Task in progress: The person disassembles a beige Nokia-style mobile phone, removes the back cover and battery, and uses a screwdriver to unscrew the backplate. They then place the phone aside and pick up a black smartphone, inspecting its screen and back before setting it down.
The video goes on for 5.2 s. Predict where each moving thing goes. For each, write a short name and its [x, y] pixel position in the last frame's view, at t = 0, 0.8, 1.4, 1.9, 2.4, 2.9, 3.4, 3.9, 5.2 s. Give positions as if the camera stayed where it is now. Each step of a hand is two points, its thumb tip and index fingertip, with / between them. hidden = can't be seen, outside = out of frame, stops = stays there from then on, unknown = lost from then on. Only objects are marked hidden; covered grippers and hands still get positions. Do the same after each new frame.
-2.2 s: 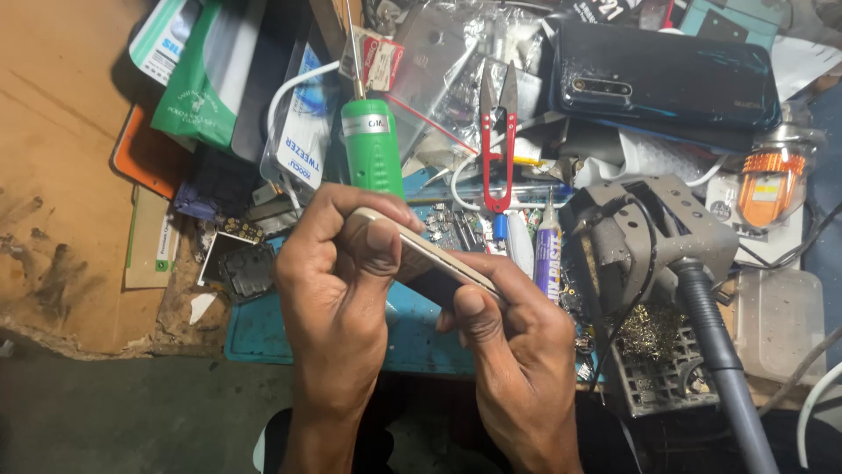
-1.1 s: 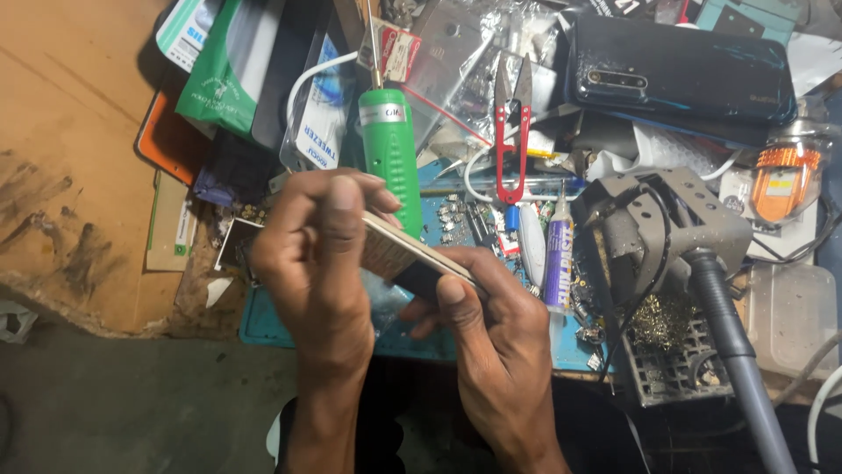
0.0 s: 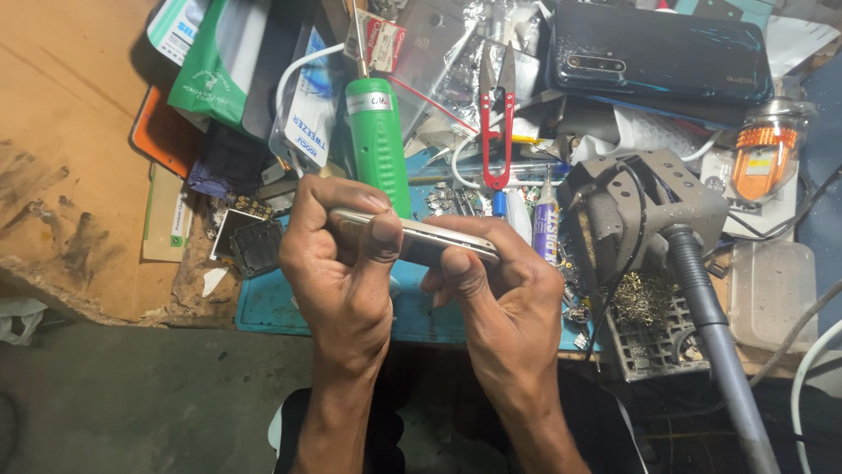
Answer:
beige keypad mobile phone: [414, 240] [442, 239] [462, 235] [451, 228] [460, 235] [475, 240] [469, 239] [473, 231] [392, 236]
left hand: [389, 223]/[375, 218] [475, 239]/[446, 216] [473, 230]/[449, 215] [418, 216]/[408, 190] [399, 225]/[404, 215] [464, 205]/[455, 164] [450, 207]/[470, 199] [462, 208]/[491, 217] [310, 185]/[368, 179]
right hand: [446, 246]/[426, 224] [484, 251]/[458, 226] [496, 242]/[460, 220] [517, 241]/[483, 208] [505, 254]/[494, 219] [468, 262]/[477, 227] [490, 242]/[443, 226] [481, 241]/[442, 228] [411, 264]/[388, 247]

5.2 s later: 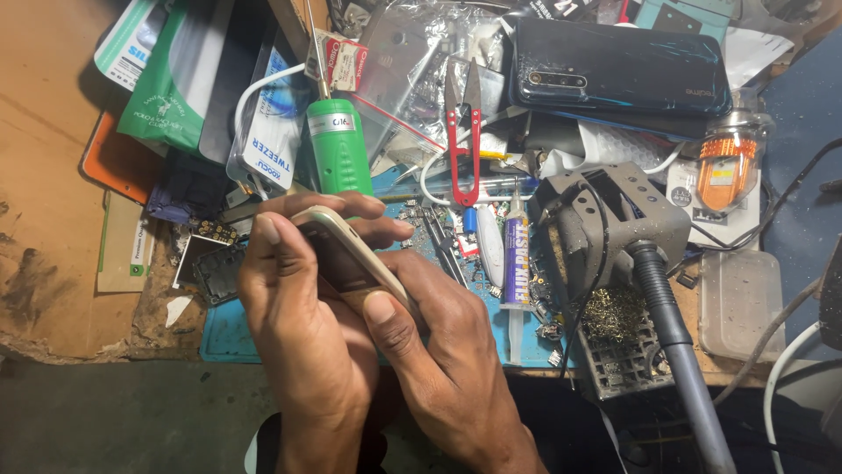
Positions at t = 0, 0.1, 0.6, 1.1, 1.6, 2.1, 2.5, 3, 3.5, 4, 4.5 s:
beige keypad mobile phone: [353, 261] [354, 255] [368, 260] [355, 260] [345, 268] [363, 265] [397, 259] [413, 260] [411, 263] [387, 256] [462, 268]
left hand: [262, 213]/[327, 203] [266, 215]/[329, 198] [339, 218]/[353, 224] [318, 221]/[333, 225] [264, 217]/[299, 231] [276, 218]/[312, 225] [326, 210]/[344, 186] [384, 213]/[385, 190] [376, 222]/[383, 229] [306, 201]/[344, 219] [458, 254]/[443, 230]
right hand: [371, 290]/[353, 270] [382, 287]/[356, 281] [394, 277]/[361, 258] [379, 280]/[365, 279] [416, 274]/[367, 282] [440, 270]/[394, 279] [494, 258]/[427, 266] [502, 257]/[440, 276] [500, 262]/[441, 278] [446, 282]/[408, 232] [466, 291]/[436, 246]

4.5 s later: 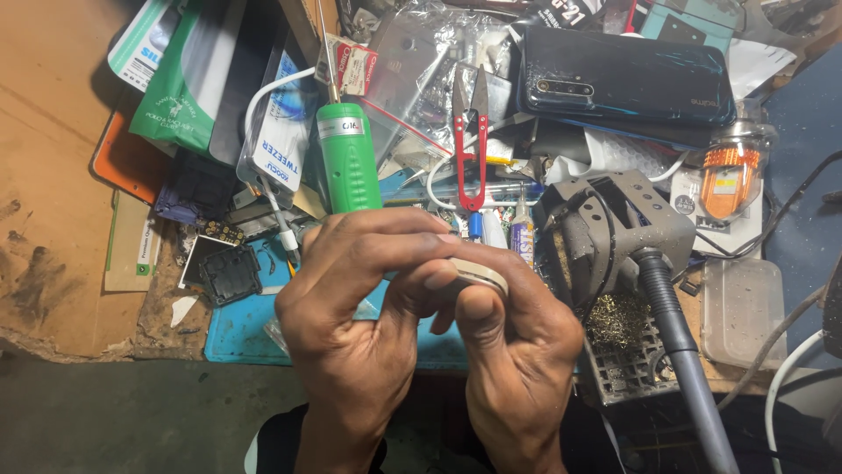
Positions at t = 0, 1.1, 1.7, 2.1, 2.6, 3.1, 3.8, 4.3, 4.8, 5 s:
beige keypad mobile phone: [467, 273] [523, 294] [423, 262] [434, 260] [443, 274] [457, 276] [464, 275] [471, 289] [478, 292] [466, 272]
left hand: [464, 259]/[449, 234] [554, 325]/[537, 256] [401, 256]/[391, 237] [458, 294]/[416, 241] [470, 270]/[426, 251] [472, 265]/[433, 260] [531, 342]/[479, 203] [518, 325]/[491, 249] [527, 324]/[500, 241] [495, 314]/[480, 209]
right hand: [471, 295]/[441, 250] [509, 298]/[497, 279] [500, 303]/[468, 229] [459, 277]/[452, 226] [458, 277]/[450, 259] [477, 275]/[463, 267] [458, 300]/[449, 241] [478, 295]/[459, 262] [481, 299]/[463, 261] [461, 282]/[467, 247]

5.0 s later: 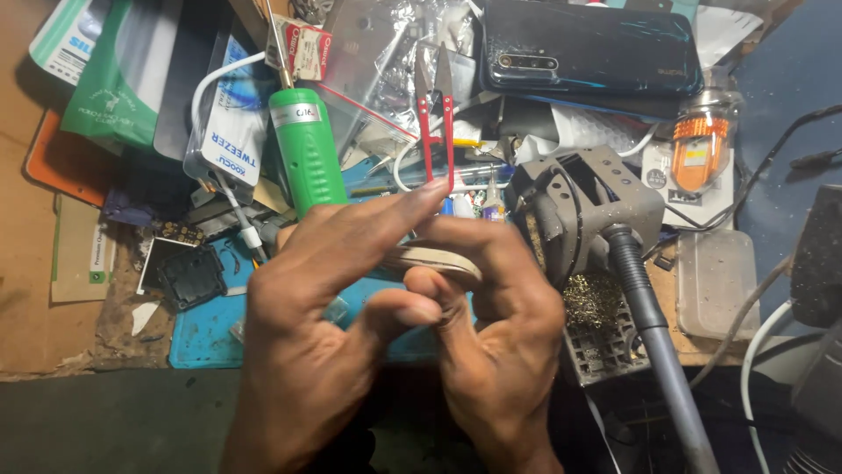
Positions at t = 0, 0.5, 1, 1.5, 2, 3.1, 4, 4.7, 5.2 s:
beige keypad mobile phone: [421, 261] [374, 247] [373, 263] [370, 258] [371, 255] [352, 249] [363, 244] [370, 254] [375, 242]
left hand: [448, 304]/[428, 192] [316, 224]/[366, 228] [319, 215]/[351, 188] [296, 224]/[358, 224] [308, 226]/[332, 257] [315, 240]/[314, 226] [359, 218]/[287, 168] [431, 296]/[421, 240] [405, 269]/[429, 229]
right hand: [420, 272]/[427, 234] [346, 300]/[371, 242] [369, 294]/[376, 262] [363, 276]/[371, 243] [362, 278]/[359, 245] [386, 273]/[388, 228] [394, 267]/[369, 231] [426, 267]/[391, 244] [439, 257]/[418, 239]

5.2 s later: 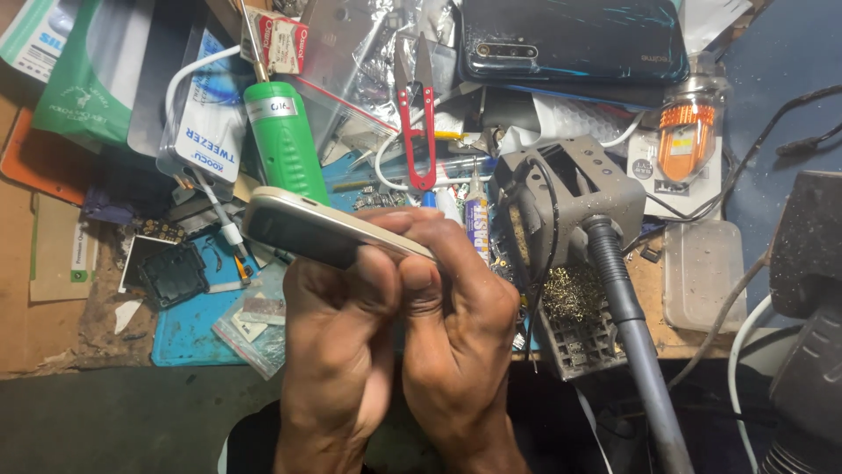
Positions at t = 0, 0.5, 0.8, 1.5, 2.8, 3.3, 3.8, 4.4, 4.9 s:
beige keypad mobile phone: [342, 236] [350, 232] [373, 239] [367, 287] [391, 280] [378, 250] [353, 251] [370, 249] [342, 269]
left hand: [372, 262]/[402, 222] [291, 272]/[248, 165] [331, 232]/[318, 222] [433, 343]/[382, 200] [447, 309]/[419, 228] [371, 256]/[352, 218] [393, 259]/[366, 211] [337, 247]/[381, 205] [286, 254]/[366, 250]
right hand: [405, 250]/[387, 232] [420, 257]/[391, 223] [431, 251]/[408, 209] [355, 298]/[354, 263] [390, 280]/[388, 267] [392, 274]/[403, 221] [373, 280]/[406, 197] [364, 271]/[354, 238] [337, 290]/[343, 265]

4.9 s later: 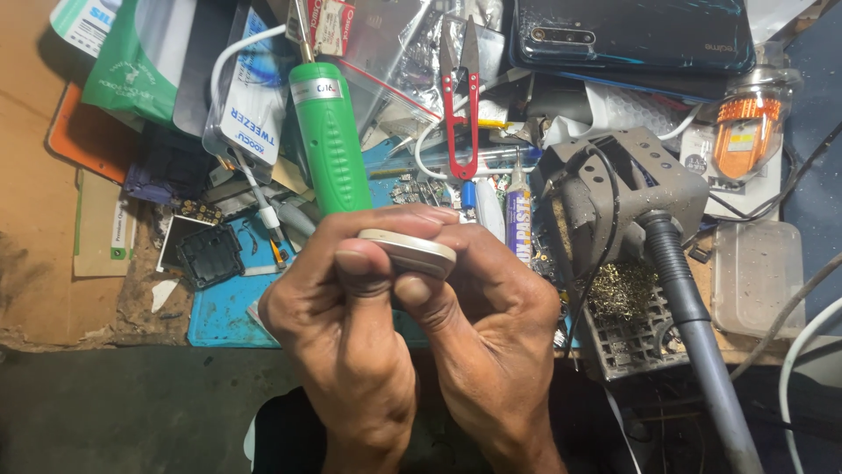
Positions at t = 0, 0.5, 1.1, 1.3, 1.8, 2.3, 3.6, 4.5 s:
beige keypad mobile phone: [407, 255] [325, 241] [324, 246] [342, 223] [395, 217] [370, 228] [402, 272] [366, 267]
left hand: [364, 236]/[428, 238] [198, 214]/[271, 162] [197, 221]/[268, 195] [171, 224]/[283, 147] [328, 213]/[362, 183] [275, 207]/[327, 207] [342, 196]/[421, 171] [279, 189]/[361, 149]
right hand: [400, 277]/[400, 253] [365, 286]/[365, 247] [369, 283]/[375, 227] [383, 266]/[396, 214] [461, 232]/[449, 215] [429, 250]/[423, 239] [432, 261]/[421, 214] [396, 300]/[367, 206]

